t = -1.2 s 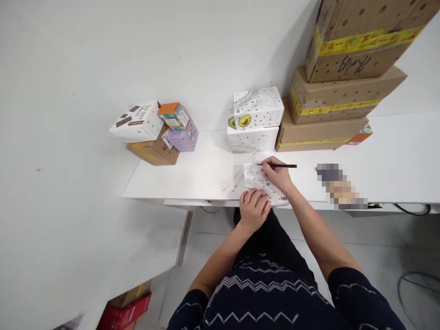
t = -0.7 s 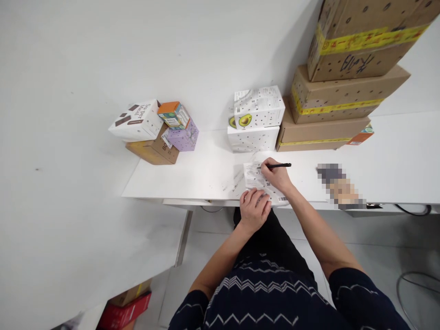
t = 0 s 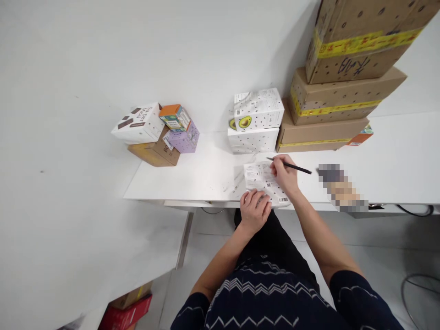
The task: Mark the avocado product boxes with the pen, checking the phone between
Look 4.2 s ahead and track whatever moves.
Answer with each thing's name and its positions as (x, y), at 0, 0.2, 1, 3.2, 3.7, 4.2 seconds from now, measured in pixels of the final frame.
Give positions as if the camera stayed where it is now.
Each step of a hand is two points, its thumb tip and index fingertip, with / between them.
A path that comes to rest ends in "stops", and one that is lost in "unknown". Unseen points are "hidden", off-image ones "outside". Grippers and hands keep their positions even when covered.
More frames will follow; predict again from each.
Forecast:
black pen: (289, 165) (298, 170) (287, 177) stops
gray smartphone: (336, 181) (336, 181) (335, 182) (261, 189) (328, 178) (337, 178)
right hand: (276, 158)/(273, 161) (293, 162)/(289, 155) (321, 184)/(342, 174) (271, 181)/(249, 180) (327, 174)/(325, 165) (326, 181)/(339, 172)

